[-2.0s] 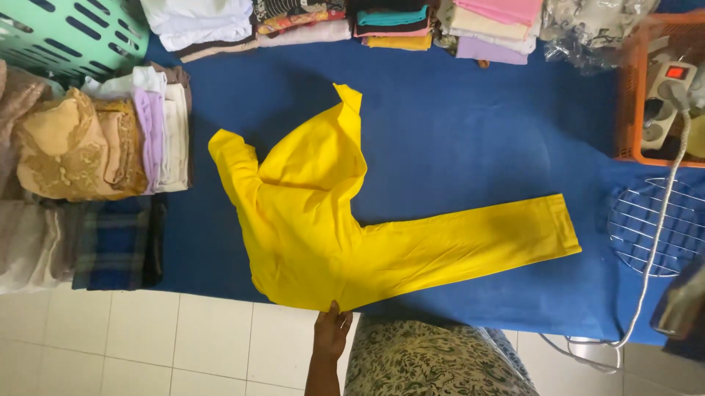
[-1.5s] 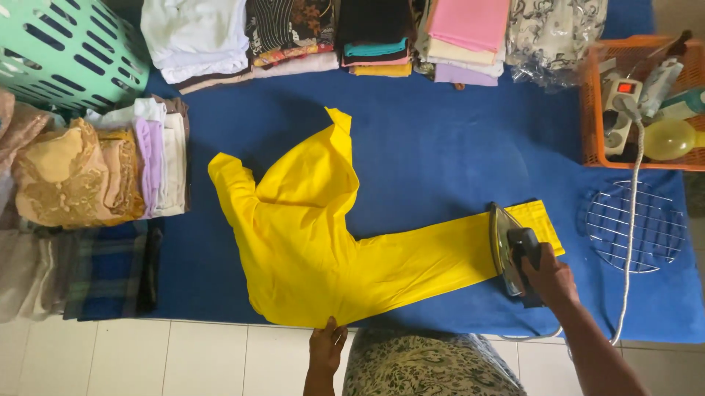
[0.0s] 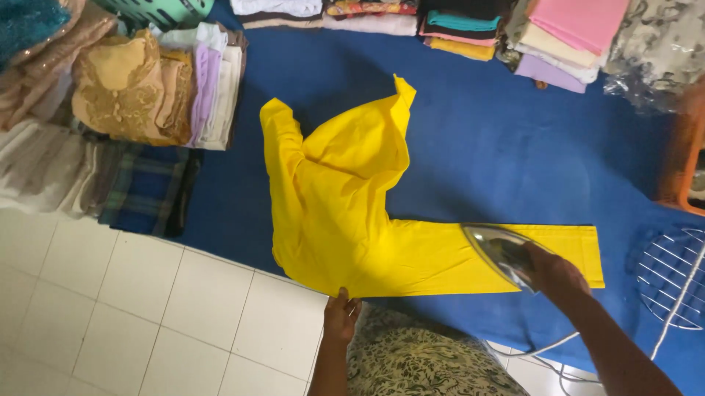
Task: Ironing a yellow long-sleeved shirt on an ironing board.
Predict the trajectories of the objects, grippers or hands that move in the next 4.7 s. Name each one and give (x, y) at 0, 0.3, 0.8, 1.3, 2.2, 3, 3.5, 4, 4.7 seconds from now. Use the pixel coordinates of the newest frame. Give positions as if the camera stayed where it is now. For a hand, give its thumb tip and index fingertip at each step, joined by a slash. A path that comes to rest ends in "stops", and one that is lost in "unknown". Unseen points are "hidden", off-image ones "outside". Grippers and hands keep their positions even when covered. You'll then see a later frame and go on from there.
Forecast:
yellow long-sleeved shirt: (347, 220) (348, 218) (346, 219) (350, 218) (357, 217) (357, 219) (355, 216) (353, 219) (366, 204)
clothes iron: (504, 253) (478, 249) (419, 261) (386, 296) (363, 280) (408, 256) (396, 280) (524, 269) (477, 256)
left hand: (342, 288)/(345, 284) (339, 290)/(341, 285) (335, 291)/(341, 288) (309, 274)/(308, 271) (291, 289)/(290, 283) (290, 288)/(288, 285) (327, 294)/(331, 295) (357, 288)/(359, 292) (423, 262)/(420, 244)
right hand: (514, 265)/(512, 250) (491, 258)/(491, 244) (439, 275)/(421, 253) (393, 318)/(387, 294) (371, 298)/(369, 278) (426, 266)/(413, 251) (407, 292)/(401, 281) (540, 283)/(540, 267) (470, 265)/(481, 251)

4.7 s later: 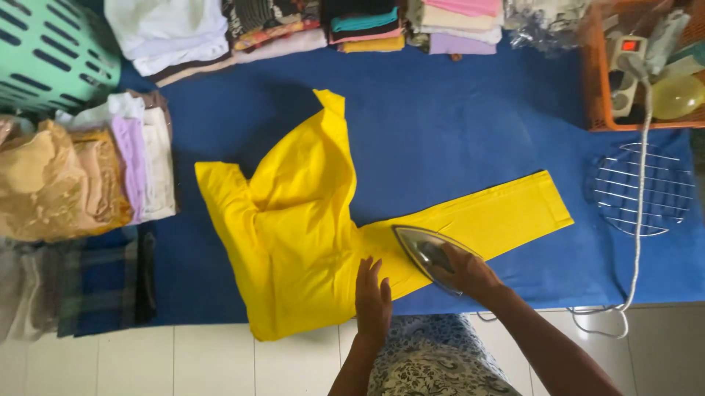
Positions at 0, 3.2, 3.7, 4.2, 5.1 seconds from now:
yellow long-sleeved shirt: (314, 242) (319, 245) (318, 242) (220, 225) outside
left hand: (386, 280)/(379, 263) (274, 318)/(277, 300) (244, 326)/(250, 306) outside unknown

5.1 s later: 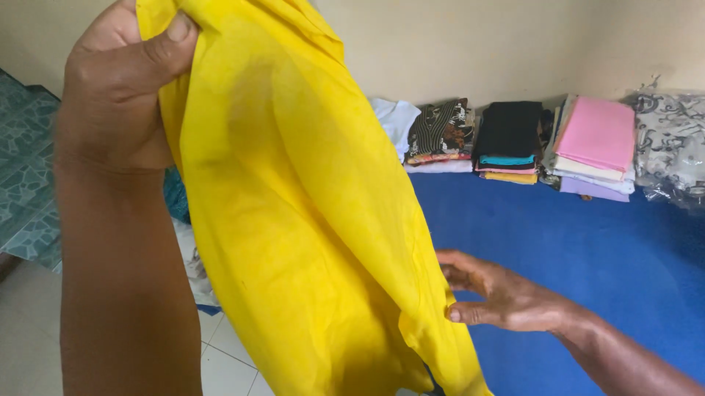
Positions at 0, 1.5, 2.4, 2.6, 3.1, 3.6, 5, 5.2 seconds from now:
yellow long-sleeved shirt: (308, 209) (481, 267) (496, 286) (512, 305) (518, 315) (528, 321) (365, 178) (370, 218)
left hand: (184, 22)/(226, 0) (350, 198)/(358, 198) (387, 254)/(383, 226) (413, 292)/(422, 271) (450, 263)/(443, 224) (445, 236)/(460, 230) unknown
right hand: (446, 316)/(421, 257) (588, 240)/(575, 231) (587, 241)/(575, 226) (578, 246)/(570, 237) (595, 275)/(580, 265) (630, 295)/(611, 284) (545, 340)/(535, 318) (590, 325)/(586, 309)

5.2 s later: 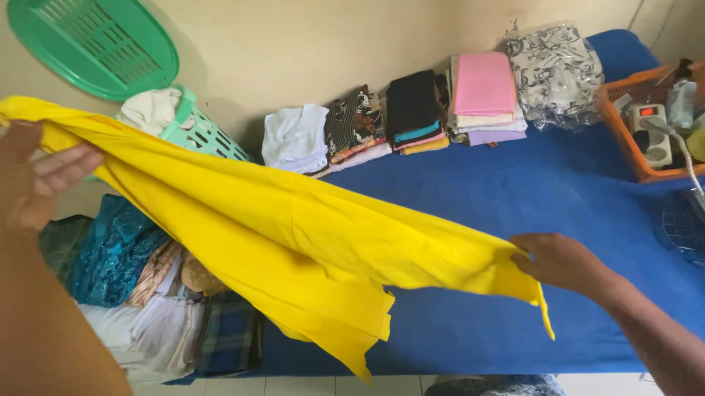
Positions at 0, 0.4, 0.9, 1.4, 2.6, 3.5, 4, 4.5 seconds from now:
yellow long-sleeved shirt: (292, 242) (229, 94) (368, 226) (379, 274) (387, 270) (391, 274) (383, 279) (389, 283)
clothes iron: hidden (697, 223) (697, 223) (697, 223) (697, 223) hidden hidden (698, 243)

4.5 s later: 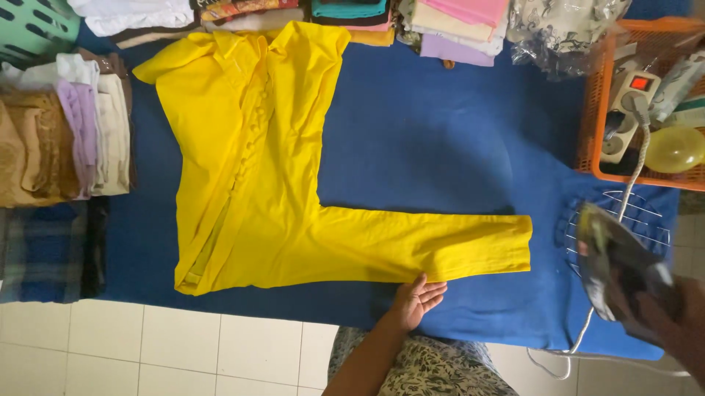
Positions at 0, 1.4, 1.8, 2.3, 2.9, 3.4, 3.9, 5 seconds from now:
yellow long-sleeved shirt: (281, 192) (275, 204) (264, 193) (241, 186) (241, 184) (265, 187) (247, 189) (257, 182)
clothes iron: (622, 270) (364, 255) (287, 281) (292, 265) (217, 294) (251, 289) (230, 259) (300, 277)
left hand: (421, 274)/(438, 280) (244, 297)/(248, 291) (231, 297)/(231, 297) (166, 301)/(169, 294) (160, 301)/(155, 297) (213, 237)/(208, 234) (169, 282)/(171, 279) (217, 230)/(199, 222)
right hand: (654, 299)/(665, 273) (368, 262)/(375, 244) (291, 289)/(293, 266) (301, 274)/(312, 255) (226, 314)/(223, 286) (256, 311)/(262, 300) (226, 269)/(242, 251) (302, 297)/(317, 277)

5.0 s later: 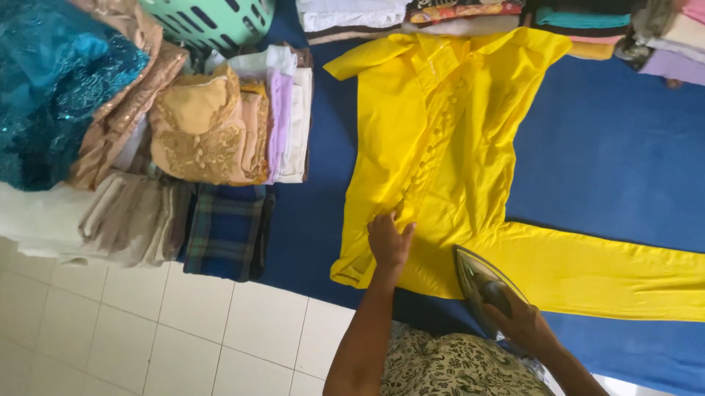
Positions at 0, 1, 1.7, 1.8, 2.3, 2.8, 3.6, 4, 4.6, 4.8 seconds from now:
yellow long-sleeved shirt: (457, 181) (456, 173) (458, 173) (458, 173) (458, 173) (458, 173) (469, 162) (467, 184) (435, 183) (441, 179)
clothes iron: (487, 288) (470, 258) (531, 264) (536, 267) outside (587, 293) (618, 292) outside (530, 287) (469, 293)
left hand: (413, 224)/(395, 213) (407, 213)/(395, 197) (468, 282)/(485, 255) (464, 279)/(481, 253) (460, 276)/(476, 249) (528, 238)/(552, 218) (523, 221)/(522, 216) (496, 258)/(506, 244) (383, 269)/(384, 272) (386, 270)/(386, 272)
right hand: (488, 309)/(498, 291) (461, 272)/(468, 254) (528, 266)/(532, 259) (530, 270)/(544, 256) outside (583, 293)/(565, 294) (609, 288)/(603, 278) outside (523, 289)/(519, 288) (458, 309)/(463, 289)

